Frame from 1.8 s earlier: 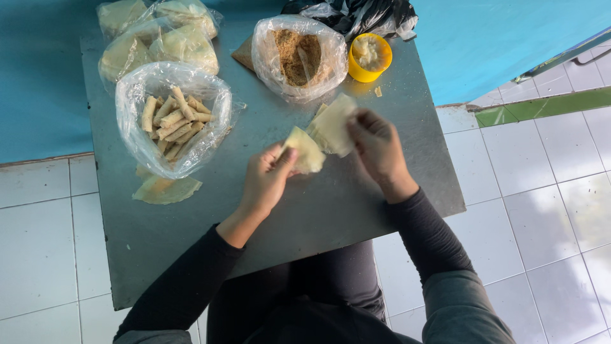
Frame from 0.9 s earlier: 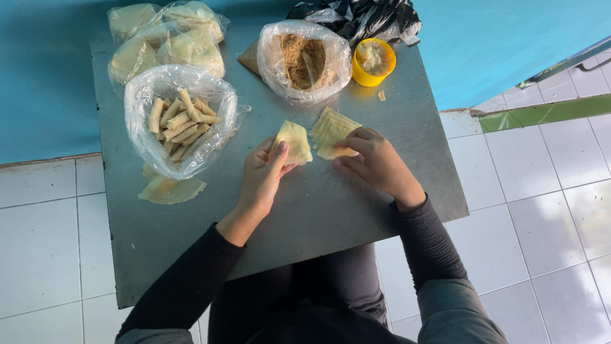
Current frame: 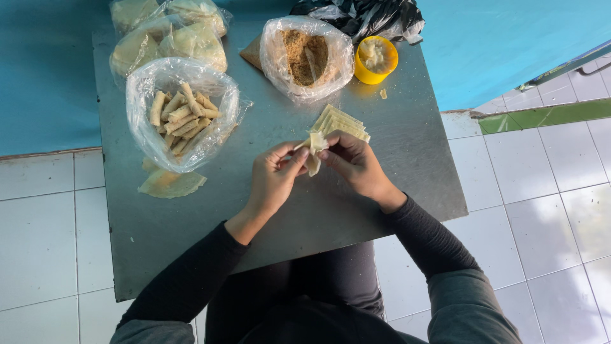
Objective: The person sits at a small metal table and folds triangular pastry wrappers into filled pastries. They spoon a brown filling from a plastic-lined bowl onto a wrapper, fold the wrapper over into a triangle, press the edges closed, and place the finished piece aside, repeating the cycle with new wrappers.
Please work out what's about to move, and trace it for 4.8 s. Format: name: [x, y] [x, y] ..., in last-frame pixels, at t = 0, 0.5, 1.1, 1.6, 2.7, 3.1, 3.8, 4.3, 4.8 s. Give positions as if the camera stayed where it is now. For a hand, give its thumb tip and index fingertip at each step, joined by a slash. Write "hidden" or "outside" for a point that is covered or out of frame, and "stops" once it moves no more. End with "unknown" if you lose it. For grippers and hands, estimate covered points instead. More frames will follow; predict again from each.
small stack of pastry wrappers: [312, 156] [308, 152] [283, 130] [285, 133] [284, 130] [303, 142] hidden hidden hidden
triangular pastry wrapper: [318, 142] [314, 145] [343, 139] [346, 141] hidden hidden hidden hidden hidden
left hand: [307, 150]/[312, 144] [308, 154]/[308, 147] [272, 130]/[276, 124] [278, 134]/[280, 129] [276, 133]/[284, 123] [297, 144]/[305, 132] [338, 159]/[332, 136] [343, 161]/[335, 147] [340, 181]/[340, 156]
right hand: [323, 156]/[319, 150] [316, 166]/[318, 150] [360, 144]/[352, 134] [345, 163]/[337, 150] [357, 153]/[351, 145] [347, 161]/[347, 143] [356, 149]/[359, 139] [379, 94]/[386, 63] [377, 84]/[383, 69]

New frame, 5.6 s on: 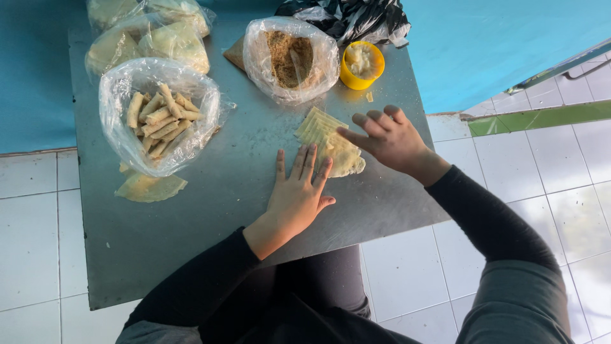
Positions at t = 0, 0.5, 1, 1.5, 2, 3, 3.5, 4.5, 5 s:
left hand: [335, 201]/[329, 158] [335, 203]/[329, 158] [336, 200]/[330, 157] [336, 199]/[330, 157] [337, 200]/[330, 157] [336, 202]/[329, 158] [336, 202]/[330, 158] [322, 166]/[318, 161] [323, 164]/[317, 161]
right hand: [363, 136]/[334, 132] [359, 127]/[322, 136] [371, 90]/[356, 72] [364, 86]/[363, 73] [351, 129]/[326, 114] [352, 110]/[318, 114] [345, 123]/[312, 120] [360, 129]/[325, 103] [351, 124]/[320, 109]

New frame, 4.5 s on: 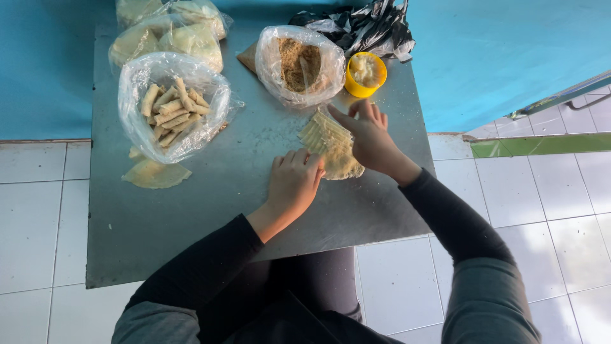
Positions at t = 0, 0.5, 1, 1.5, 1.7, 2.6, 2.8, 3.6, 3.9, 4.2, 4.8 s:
triangular pastry wrapper: [342, 166] [342, 166] [342, 166] [342, 166] [342, 166] [341, 170] [342, 169] [286, 190] [261, 187] stops
triangular pastry wrapper: hidden hidden hidden hidden hidden hidden hidden [310, 162] [305, 160] [314, 172] [322, 185]
left hand: [323, 171]/[319, 165] [324, 169]/[318, 165] [323, 169]/[318, 166] [323, 168]/[319, 166] [322, 169]/[316, 162] [327, 172]/[320, 163] [328, 173]/[325, 167] [281, 185]/[273, 177] [247, 183]/[245, 176] [244, 185]/[242, 175] [242, 185]/[238, 177]
right hand: [362, 138]/[330, 110] [354, 132]/[324, 116] [345, 121]/[320, 103] [372, 152]/[342, 127] [368, 175]/[330, 158] [371, 181]/[363, 169] [356, 180]/[364, 171] [348, 183]/[349, 177] [330, 168]/[334, 163] [335, 180]/[336, 173] [335, 134]/[342, 113]

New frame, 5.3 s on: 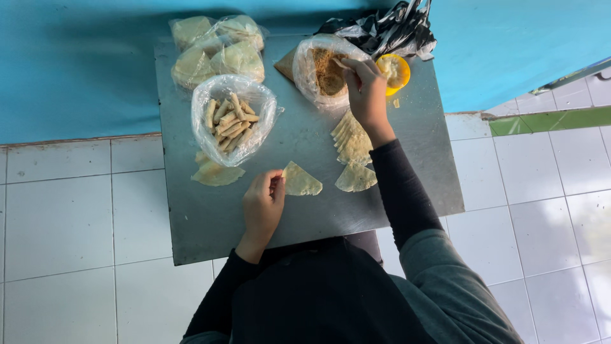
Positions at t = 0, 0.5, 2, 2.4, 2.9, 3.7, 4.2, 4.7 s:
small clear plastic spoon: [337, 63] [345, 81] [309, 189] [325, 188] [331, 82] stops
left hand: [283, 179]/[280, 173] [284, 182]/[280, 176] [284, 186]/[276, 175] [279, 185]/[278, 176] [290, 186]/[286, 177] [294, 187]/[291, 177] [288, 191]/[289, 187] [292, 184]/[288, 181]
right hand: [346, 72]/[346, 62] [367, 76]/[361, 77] [329, 196]/[325, 194] [345, 198]/[343, 198] [337, 117]/[349, 100] [303, 196]/[300, 183] [303, 197]/[296, 186] [298, 180]/[300, 176]

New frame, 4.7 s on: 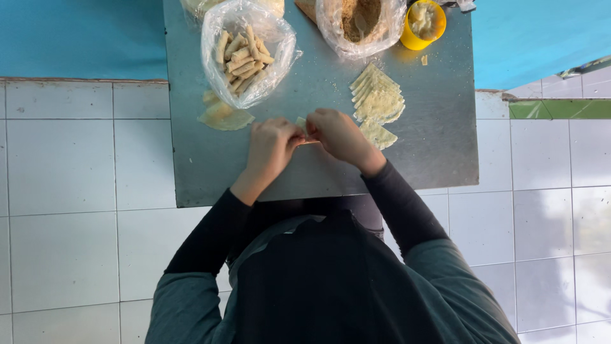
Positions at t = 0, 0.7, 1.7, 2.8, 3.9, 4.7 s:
triangular pastry wrapper: [380, 137] [380, 137] [380, 137] [344, 125] [338, 127] [334, 129]
small clear plastic spoon: [362, 21] [362, 21] [362, 21] [362, 21] [367, 33] [372, 34]
left hand: [303, 137]/[300, 134] [305, 139]/[300, 137] [294, 118]/[284, 115] [301, 106]/[295, 98] [315, 133]/[309, 126] [312, 135]/[307, 127]
right hand: [309, 135]/[313, 130] [315, 138]/[316, 131] [310, 118]/[316, 109] [318, 142]/[320, 129] [378, 35]/[379, 36] [406, 34]/[394, 33]

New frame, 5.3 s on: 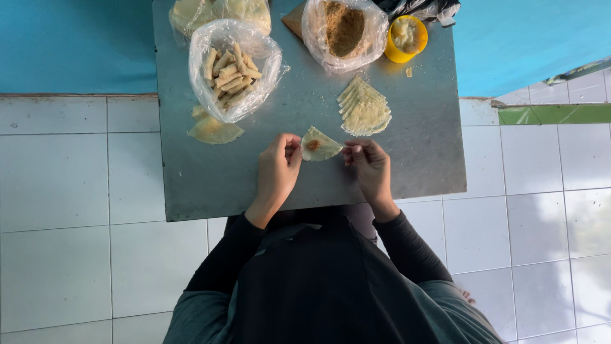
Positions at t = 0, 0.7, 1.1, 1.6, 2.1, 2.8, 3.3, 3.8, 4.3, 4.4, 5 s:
triangular pastry wrapper: [320, 145] [321, 145] [323, 146] [318, 146] [315, 144] [315, 142] [313, 138] [315, 136] [314, 128] [315, 125] hidden
small clear plastic spoon: [327, 146] [337, 80] [344, 34] stops
left hand: [302, 148]/[297, 141] [302, 144]/[302, 139] [311, 149]/[308, 141] [315, 166]/[310, 156] [309, 160]/[310, 153] [309, 144]/[307, 140] [312, 145]/[299, 143] [310, 140]/[304, 137] [305, 114]/[296, 106] [309, 103]/[298, 95] [273, 75]/[250, 64]
right hand: [354, 146]/[346, 144] [398, 124]/[388, 121] [346, 111]/[359, 100] [329, 157]/[335, 146] [322, 157]/[324, 142] [318, 144]/[322, 134] [318, 145]/[324, 138] [320, 140]/[327, 132] [320, 113]/[328, 107] [322, 106]/[330, 100] [361, 127]/[362, 123]

